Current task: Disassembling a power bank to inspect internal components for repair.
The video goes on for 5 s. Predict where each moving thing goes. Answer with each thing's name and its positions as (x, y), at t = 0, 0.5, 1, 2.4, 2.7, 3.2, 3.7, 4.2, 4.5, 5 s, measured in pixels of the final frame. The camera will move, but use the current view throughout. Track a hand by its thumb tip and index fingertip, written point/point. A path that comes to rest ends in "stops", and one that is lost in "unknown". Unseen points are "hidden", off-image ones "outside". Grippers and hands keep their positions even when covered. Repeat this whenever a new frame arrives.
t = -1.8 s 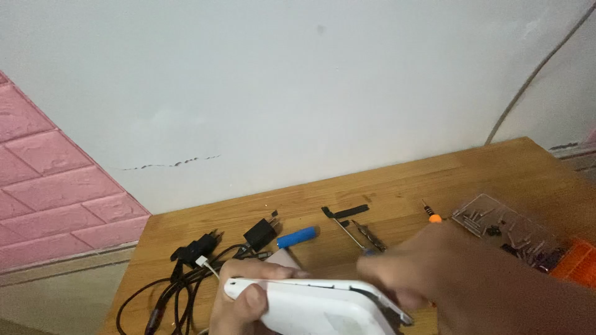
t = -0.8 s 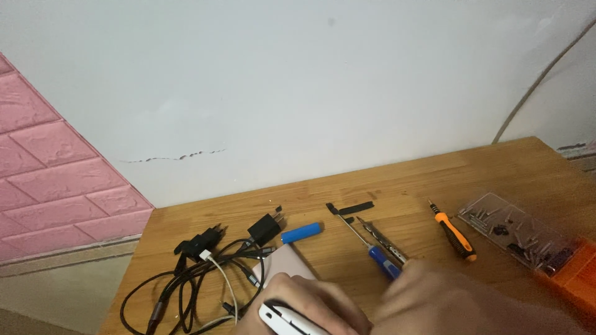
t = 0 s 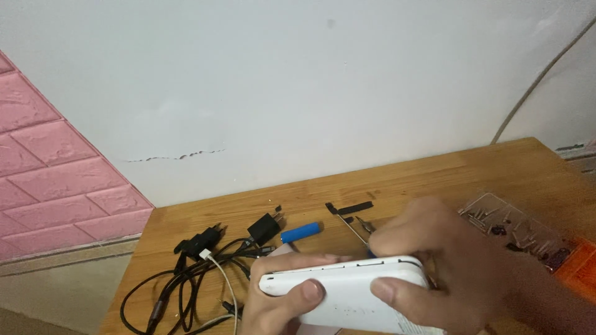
white power bank: (349, 296) (353, 279) (347, 238) (393, 268) (398, 274) (398, 293) (385, 295) (386, 300) (389, 304) (390, 305)
left hand: (317, 291)/(337, 265) (318, 260)/(328, 246) (269, 236)/(314, 205) (326, 255)/(357, 257) (331, 262)/(364, 265) (364, 285)/(359, 280) (372, 302)/(372, 276) (377, 307)/(375, 285) (393, 330)/(380, 286) (382, 304)/(379, 285)
right hand: (388, 303)/(418, 296) (367, 246)/(392, 276) (375, 204)/(362, 232) (434, 236)/(408, 228) (437, 246)/(413, 237) (435, 310)/(417, 277) (420, 308)/(411, 247) (410, 317)/(394, 281) (413, 313)/(400, 283) (406, 310)/(397, 286)

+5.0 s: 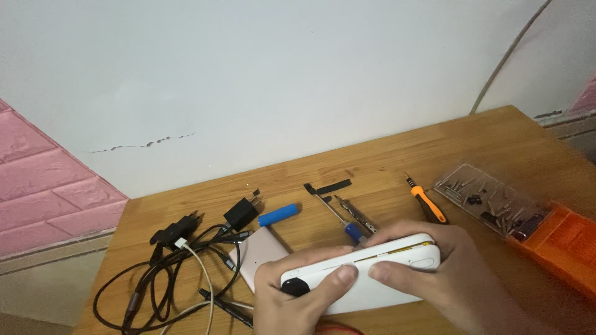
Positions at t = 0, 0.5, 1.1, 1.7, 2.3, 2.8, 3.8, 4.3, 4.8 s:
white power bank: (359, 274) (357, 278) (342, 267) (350, 273) (333, 262) (335, 263) (352, 273) (364, 304) (375, 305)
left hand: (349, 273)/(348, 255) (349, 284)/(347, 263) (318, 258)/(318, 243) (322, 257)/(325, 247) (302, 244)/(311, 242) (305, 238)/(308, 235) (322, 247)/(328, 246) (341, 297)/(344, 273) (356, 311)/(357, 275)
right hand: (375, 277)/(368, 255) (376, 288)/(369, 265) (401, 241)/(364, 240) (408, 254)/(379, 255) (396, 264)/(383, 269) (396, 252)/(405, 287) (401, 253)/(407, 279) (437, 311)/(374, 266) (408, 332)/(413, 285)

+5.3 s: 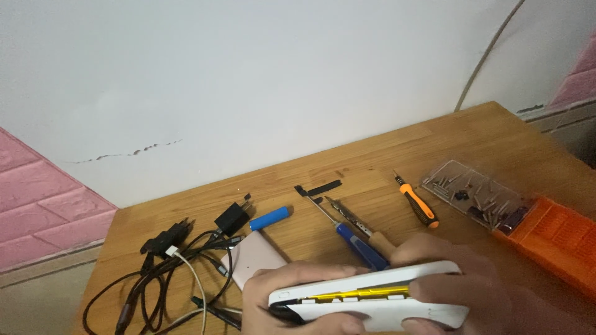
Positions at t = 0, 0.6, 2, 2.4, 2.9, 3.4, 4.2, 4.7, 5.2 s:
white power bank: (368, 299) (373, 297) (342, 280) (342, 283) (336, 288) (336, 278) (342, 271) (339, 270) (312, 253)
left hand: (356, 329)/(350, 276) (365, 320)/(352, 277) (341, 289)/(332, 264) (341, 298)/(336, 265) (338, 306)/(330, 273) (335, 288)/(327, 261) (337, 269)/(328, 254) (318, 252)/(316, 247) (286, 234)/(295, 239)
right hand: (404, 326)/(415, 295) (417, 313)/(414, 286) (387, 272)/(367, 255) (395, 276)/(367, 257) (405, 280)/(359, 262) (394, 268)/(359, 253) (378, 250)/(360, 243) (386, 247)/(400, 273) (373, 275)/(385, 294)

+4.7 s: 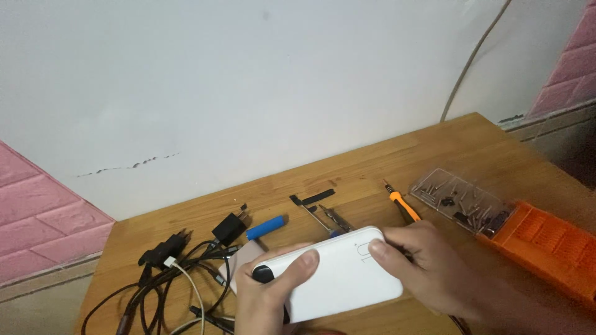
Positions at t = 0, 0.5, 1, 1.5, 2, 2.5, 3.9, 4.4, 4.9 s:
white power bank: (331, 274) (305, 258) (309, 262) (312, 259) (319, 261) (321, 267) (334, 274) (347, 286) (343, 282)
left hand: (310, 257)/(309, 253) (279, 240)/(289, 246) (283, 241)/(279, 247) (287, 240)/(287, 245) (280, 242)/(296, 249) (288, 255)/(309, 255) (346, 305)/(322, 235) (356, 308)/(349, 269) (351, 299)/(334, 261)
right hand: (375, 251)/(389, 276) (363, 278)/(376, 297) (363, 264)/(357, 284) (373, 243)/(348, 231) (366, 242)/(343, 195) (359, 296)/(331, 247) (383, 264)/(358, 251) (382, 282)/(364, 262) (376, 295)/(357, 257)

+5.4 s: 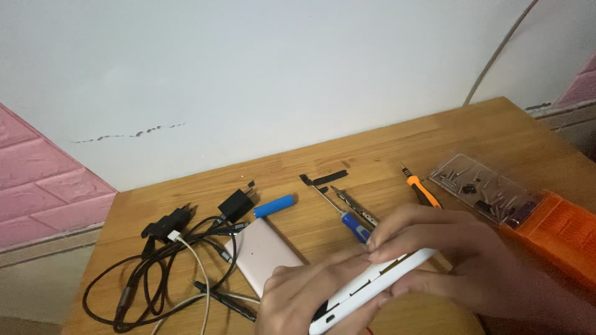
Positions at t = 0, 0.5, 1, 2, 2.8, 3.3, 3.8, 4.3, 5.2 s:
white power bank: (371, 287) (362, 291) (365, 284) (354, 270) (352, 266) (353, 270) (341, 262) (332, 248) (342, 257)
left hand: (387, 294)/(372, 267) (381, 287)/(364, 260) (376, 290)/(364, 263) (375, 281)/(359, 274) (374, 283)/(351, 273) (367, 284)/(340, 273) (347, 280)/(320, 272) (324, 255)/(306, 257) (333, 266)/(313, 265)
right hand: (391, 297)/(374, 268) (390, 293)/(379, 277) (386, 293)/(375, 265) (374, 275)/(344, 241) (384, 266)/(351, 229) (395, 271)/(373, 238) (415, 254)/(372, 230) (395, 255)/(362, 211) (406, 241)/(368, 231)

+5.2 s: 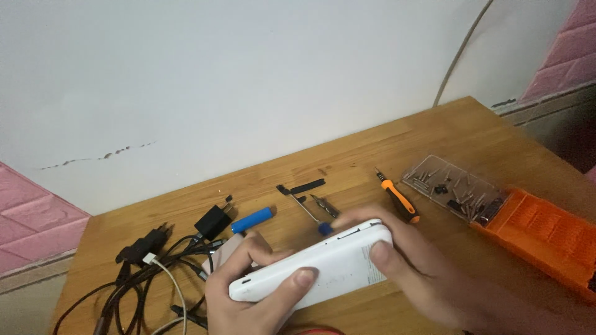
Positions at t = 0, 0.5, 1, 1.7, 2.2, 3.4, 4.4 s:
white power bank: (315, 265) (318, 269) (322, 266) (316, 265) (314, 270) (344, 266) (351, 254)
left hand: (307, 275)/(288, 275) (314, 276)/(294, 275) (325, 283)/(315, 239) (322, 280)/(310, 250) (326, 285)/(315, 253) (332, 299)/(324, 245) (343, 291)/(336, 239)
right hand: (373, 246)/(340, 237) (376, 246)/(342, 247) (373, 246)/(341, 243) (364, 246)/(352, 213) (369, 252)/(350, 213) (374, 286)/(355, 270) (382, 270)/(370, 245)

